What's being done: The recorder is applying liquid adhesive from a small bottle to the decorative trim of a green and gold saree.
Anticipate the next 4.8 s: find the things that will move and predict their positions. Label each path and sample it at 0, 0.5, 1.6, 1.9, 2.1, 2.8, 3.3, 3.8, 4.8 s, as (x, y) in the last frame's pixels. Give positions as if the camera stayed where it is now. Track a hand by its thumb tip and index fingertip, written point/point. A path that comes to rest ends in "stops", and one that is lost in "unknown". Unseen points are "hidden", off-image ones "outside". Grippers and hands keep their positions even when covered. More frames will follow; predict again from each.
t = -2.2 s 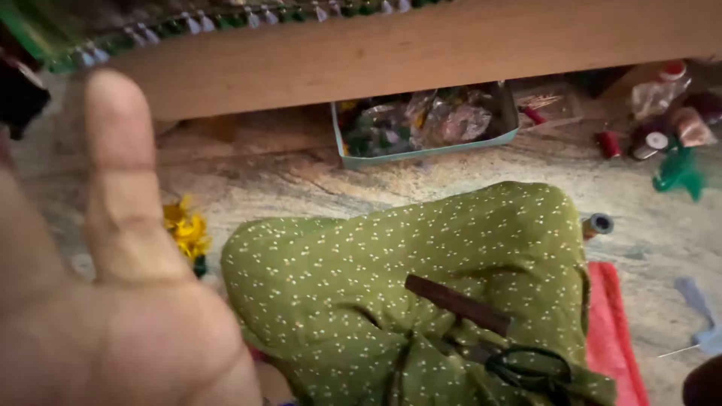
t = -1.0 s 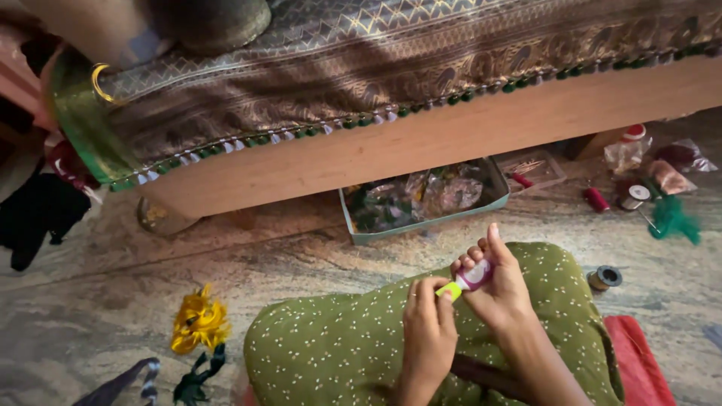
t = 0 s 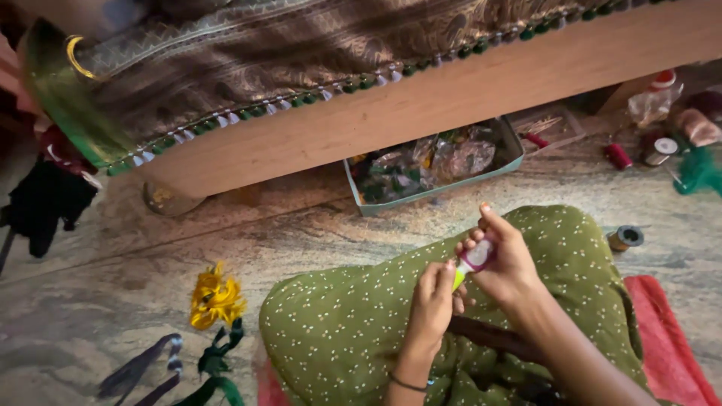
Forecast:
purple and yellow glue bottle: (479, 254) (532, 239) (433, 159) (403, 107) (351, 95) (161, 108) (150, 119) (140, 112) (389, 215)
small neon yellow bottle cap: (457, 279) (419, 296) stops
left hand: (450, 267)/(457, 275) (428, 247)/(418, 253) (350, 114)/(348, 103) (266, 133)/(272, 128) (186, 145)/(198, 124) (103, 177)/(110, 155) (120, 175)/(120, 157) (119, 170)/(124, 156) (346, 247)/(345, 240)
right hand: (485, 206)/(484, 222) (551, 195)/(544, 205) (433, 154)/(428, 149) (394, 120)/(390, 106) (335, 107)/(332, 97) (141, 130)/(132, 106) (132, 139)/(125, 134) (125, 135)/(119, 132) (391, 215)/(381, 213)

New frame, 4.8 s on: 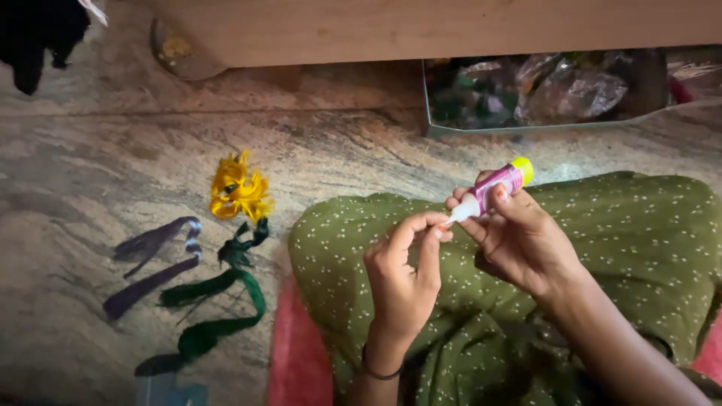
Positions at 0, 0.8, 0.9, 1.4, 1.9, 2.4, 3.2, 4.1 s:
purple and yellow glue bottle: (494, 188) outside outside outside outside outside (666, 282) (681, 265)
left hand: (435, 225)/(437, 217) (345, 221)/(346, 220) (306, 202)/(307, 207) (423, 200)/(430, 209) (501, 231)/(502, 225) (696, 299)/(698, 276) (621, 281)/(627, 299) (588, 256)/(601, 248)
right hand: (500, 189)/(481, 182) outside outside outside outside outside (699, 271)/(673, 263) (712, 254)/(683, 249)

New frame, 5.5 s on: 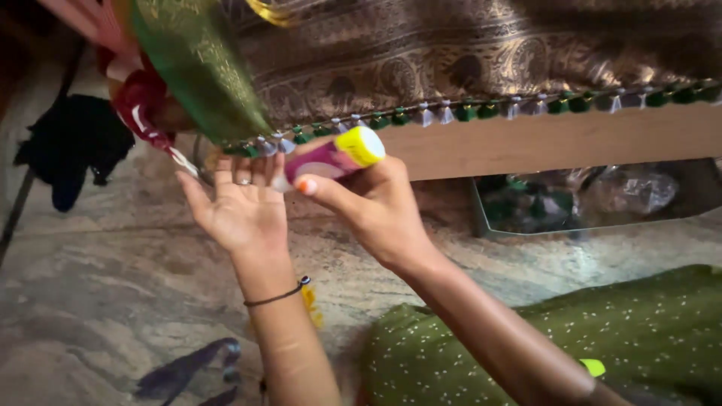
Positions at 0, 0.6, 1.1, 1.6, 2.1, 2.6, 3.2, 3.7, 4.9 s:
purple and yellow glue bottle: (328, 160) (264, 108) (286, 103) (285, 106) (283, 109) (303, 100) (282, 110) (295, 105) (310, 95)
left hand: (177, 179)/(227, 148) (240, 181)/(229, 156) (254, 170)/(248, 154) (252, 168)/(249, 158) (254, 169)/(251, 165) (248, 172)/(247, 165) (251, 170)/(249, 165) (251, 169)/(249, 165) (253, 170)/(256, 140)
right hand: (303, 182)/(301, 156) (251, 141)/(246, 126) (267, 132)/(260, 115) (267, 134)/(260, 123) (261, 139)/(258, 130) (277, 129)/(271, 123) (262, 138)/(257, 130) (271, 134)/(267, 128) (286, 122)/(285, 112)

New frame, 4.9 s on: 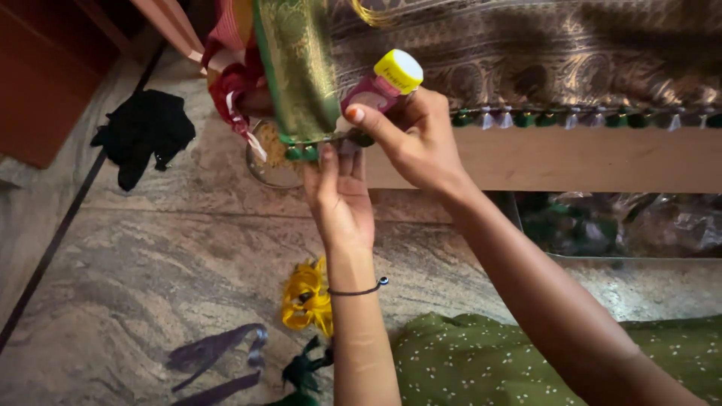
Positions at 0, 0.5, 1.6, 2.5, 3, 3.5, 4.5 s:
purple and yellow glue bottle: (379, 89) (360, 105) (383, 114) (410, 102) (428, 90) (416, 102) (426, 112)
left hand: (313, 154)/(318, 128) (328, 155)/(320, 134) (350, 152)/(319, 128) (372, 145)/(352, 124) (377, 146)/(352, 124) (379, 147)/(356, 131) (380, 145)/(365, 131)
right hand: (355, 110)/(352, 103) (337, 129)/(340, 124) (357, 135)/(362, 122) (383, 122)/(383, 117) (400, 110)/(398, 103) (392, 123)/(394, 114) (408, 121)/(410, 111)

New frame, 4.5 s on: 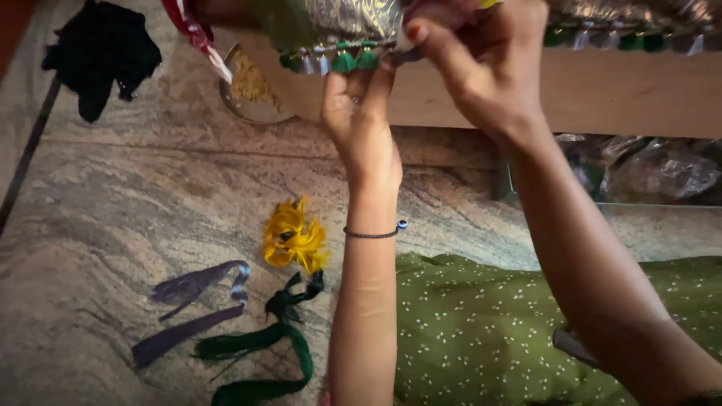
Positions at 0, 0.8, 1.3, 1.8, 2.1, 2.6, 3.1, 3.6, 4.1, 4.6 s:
purple and yellow glue bottle: (442, 16) outside outside (463, 1) outside (494, 14) (539, 1) (558, 3) (552, 7) (578, 18)
left hand: (387, 66)/(371, 48) (396, 62)/(384, 43) (406, 61)/(366, 36) (406, 63)/(377, 45) (424, 64)/(422, 61) (431, 68)/(428, 55) (453, 66)/(454, 58) (473, 68)/(469, 55) (470, 69)/(464, 58) (492, 70)/(486, 74)
right hand: (421, 26)/(423, 16) (412, 22)/(418, 16) (431, 17)/(440, 15) (428, 23)/(434, 23) (468, 16)/(471, 14) (460, 29)/(465, 28) (491, 25)/(495, 25) (515, 25)/(520, 25) (508, 28)/(517, 18) (532, 35)/(537, 37)

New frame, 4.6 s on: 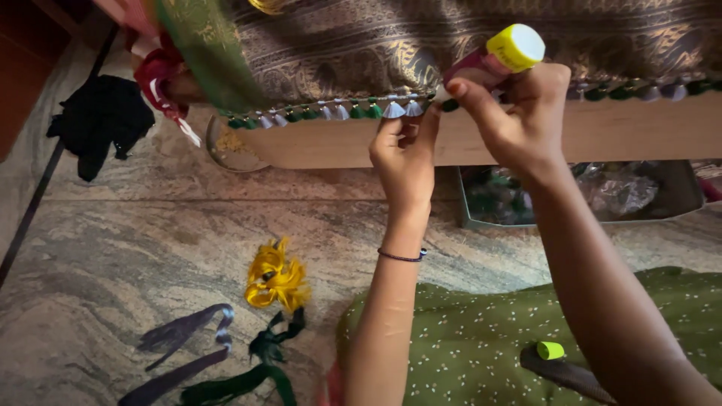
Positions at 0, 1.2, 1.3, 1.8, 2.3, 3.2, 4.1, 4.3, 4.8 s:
purple and yellow glue bottle: (492, 63) (521, 71) (538, 65) (532, 70) (553, 74) (571, 84) (595, 85) (593, 88) (620, 93)
left hand: (435, 108)/(431, 110) (458, 112)/(456, 118) (467, 112)/(465, 117) (472, 112)/(466, 127) (481, 114)/(475, 132) (494, 123)/(488, 135) (501, 126)/(498, 137) (505, 126)/(501, 139) (480, 130)/(502, 122)
right hand: (458, 79)/(463, 79) (482, 88)/(488, 77) (494, 87)/(499, 77) (497, 87)/(499, 84) (517, 89)/(517, 90) (532, 96)/(536, 98) (552, 95)/(555, 96) (549, 99)/(555, 98) (579, 103)/(584, 110)

